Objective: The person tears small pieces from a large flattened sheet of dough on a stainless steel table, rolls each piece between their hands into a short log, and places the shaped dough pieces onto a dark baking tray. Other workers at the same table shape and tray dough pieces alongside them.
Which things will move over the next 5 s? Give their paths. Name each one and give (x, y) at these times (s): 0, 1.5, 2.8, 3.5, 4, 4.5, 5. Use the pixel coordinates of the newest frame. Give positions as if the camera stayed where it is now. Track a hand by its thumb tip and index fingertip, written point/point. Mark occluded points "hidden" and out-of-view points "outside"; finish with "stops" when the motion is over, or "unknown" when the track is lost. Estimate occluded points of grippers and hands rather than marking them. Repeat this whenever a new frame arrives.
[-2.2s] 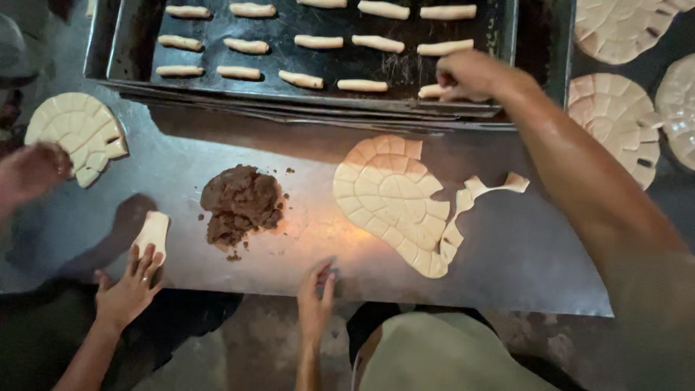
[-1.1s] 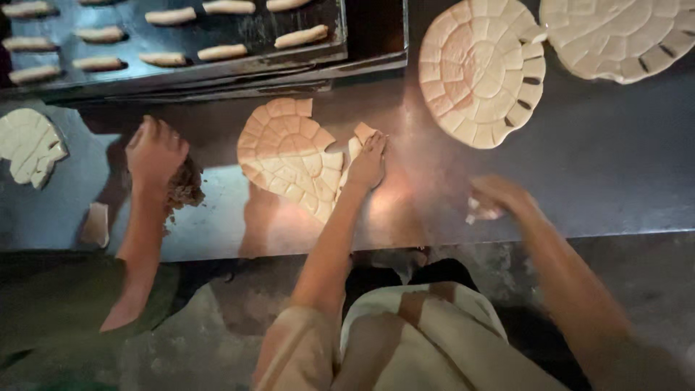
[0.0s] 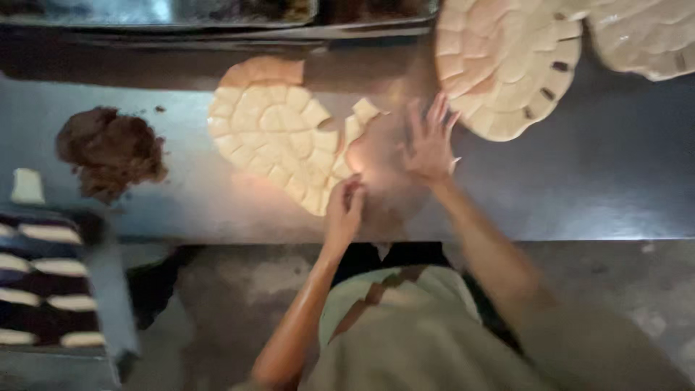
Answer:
small pale dough piece: hidden (387, 151) (390, 193) (391, 187) (386, 197) (454, 136) (449, 151)
left hand: (361, 187)/(358, 175) (360, 122)/(374, 148) (365, 149)/(380, 160) (370, 149)/(370, 174) (382, 149)/(383, 176) (382, 179)/(384, 176) (430, 200)/(431, 163)
right hand: (399, 143)/(419, 102) (405, 117)/(401, 139) (417, 147)/(420, 169) (428, 141)/(418, 162) (414, 208)/(409, 200) (446, 189)/(482, 155) (462, 141)/(462, 123)

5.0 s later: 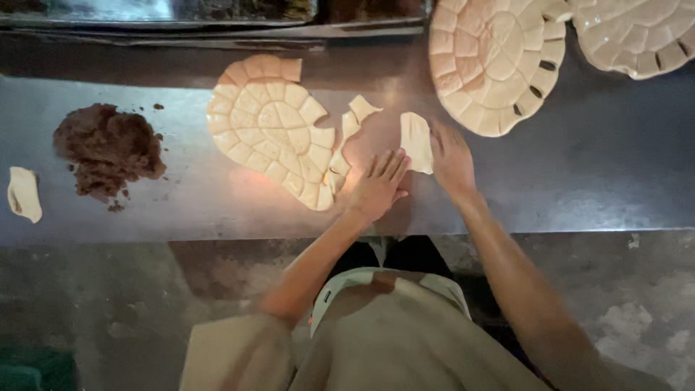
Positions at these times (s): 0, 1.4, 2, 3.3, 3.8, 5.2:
small pale dough piece: (416, 141) (411, 138) (414, 130) (432, 135) stops
left hand: (406, 194)/(405, 158) (408, 207)/(408, 172) (416, 206)/(419, 174) (210, 222)/(214, 211) (215, 208)/(219, 197) (215, 214)/(218, 202)
right hand: (432, 135)/(433, 118) (411, 197)/(418, 160) (407, 164)/(407, 130) (134, 134)/(112, 122) (121, 123)/(101, 108) (178, 139)/(170, 132)

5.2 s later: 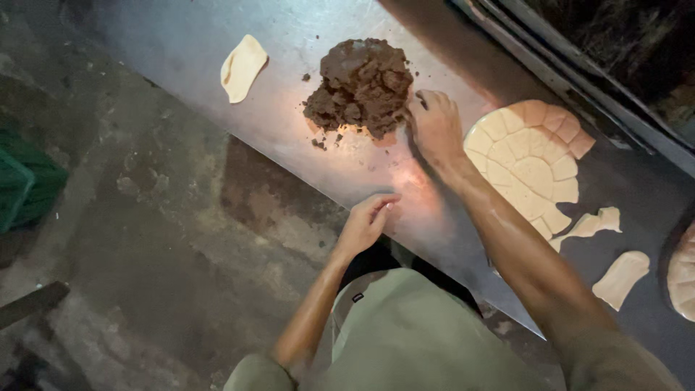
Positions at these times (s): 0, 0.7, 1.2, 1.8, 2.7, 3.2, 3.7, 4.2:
small pale dough piece: (621, 279) (621, 279) (621, 279) (599, 274) (593, 273) stops
left hand: (387, 207)/(396, 197) (379, 210)/(387, 201) (470, 233)/(483, 226) (582, 257)/(604, 240) (590, 251)/(605, 246) (596, 243)/(597, 234) (592, 244)/(602, 243) (583, 246)/(593, 242)
right hand: (406, 118)/(406, 107) (397, 124)/(392, 110) (604, 233)/(606, 215) (601, 264)/(619, 250) (598, 261)/(602, 254) (594, 250)/(603, 239) (589, 250)/(597, 244) (594, 253)/(600, 248)

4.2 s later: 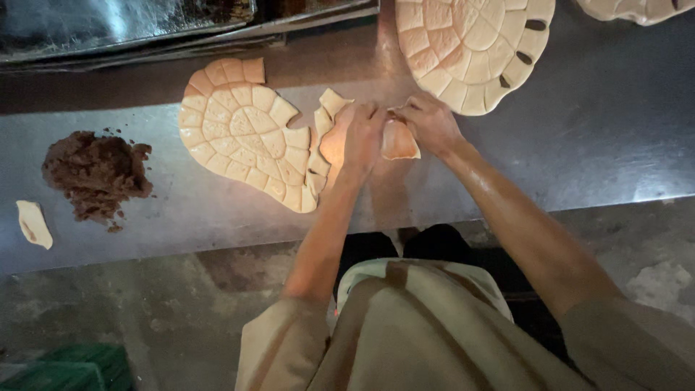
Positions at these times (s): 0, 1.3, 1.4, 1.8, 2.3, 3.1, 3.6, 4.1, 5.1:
small pale dough piece: (400, 138) (394, 121) (394, 122) (393, 127) (393, 136) (399, 152) (390, 133) (393, 133) (408, 151)
left hand: (385, 121)/(388, 111) (388, 149)/(391, 126) (385, 151)/(389, 130) (387, 155)/(389, 133) (389, 160)/(393, 139) (381, 158)/(377, 143) (370, 146)/(376, 132) (364, 157)/(363, 133) (257, 193)/(260, 182)
right hand: (398, 119)/(395, 112) (405, 145)/(396, 129) (405, 146)/(396, 132) (403, 149)/(397, 137) (404, 147)/(399, 142) (409, 153)/(417, 137) (410, 140)/(406, 125) (399, 93)/(401, 66) (423, 101)/(445, 96)

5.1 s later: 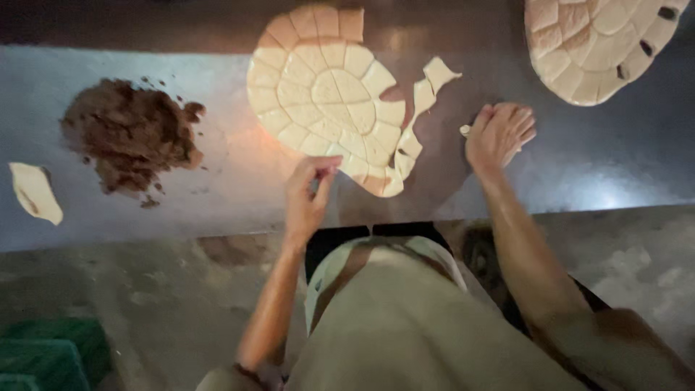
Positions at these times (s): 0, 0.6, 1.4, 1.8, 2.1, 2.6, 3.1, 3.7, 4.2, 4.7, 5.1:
small pale dough piece: (486, 136) (473, 166) (399, 136) (367, 13) outside outside outside outside outside outside outside
small pale dough piece: (439, 73) (439, 73) (439, 73) (439, 73) (439, 73) (439, 73) (439, 73) (435, 70) (546, 161) (533, 167) (518, 175)
left hand: (330, 172)/(337, 159) (446, 194)/(453, 146) (371, 159)/(373, 129) (280, 170)/(279, 153) (245, 183)/(248, 170) (250, 170)/(254, 158) (264, 167)/(269, 157) (323, 83)/(327, 66) outside outside outside
right hand: (502, 81)/(523, 78) (477, 185)/(505, 154) (428, 128)/(414, 113) unknown

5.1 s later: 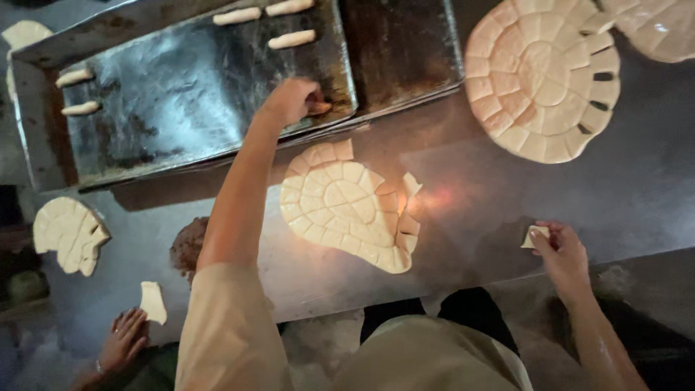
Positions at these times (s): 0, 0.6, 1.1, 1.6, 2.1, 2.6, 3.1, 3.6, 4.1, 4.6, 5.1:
small pale dough piece: (317, 108) (319, 111) (300, 113) stops
small pale dough piece: (535, 237) (538, 234) (528, 225) (528, 225) (497, 205) (471, 202) (445, 199) (434, 212) (451, 213) (447, 238) (430, 246)
left hand: (323, 107)/(316, 98) (314, 111)/(310, 102) (404, 207)/(402, 201) (425, 242)/(426, 235) (491, 211)/(487, 205) (442, 186)/(450, 197) (406, 172)/(419, 201) (406, 192)/(412, 215) (428, 192)/(428, 213) (421, 199)/(434, 204) (417, 201)/(430, 209)
right hand: (536, 232)/(540, 224) (536, 226)/(546, 223) (539, 170)/(545, 157) (553, 179)/(543, 161) (502, 205)/(507, 202) (460, 163)/(459, 180) (460, 141)/(442, 165) (459, 150)/(453, 188) (465, 163)/(462, 198) (474, 232)/(458, 227) (459, 249)/(450, 245)

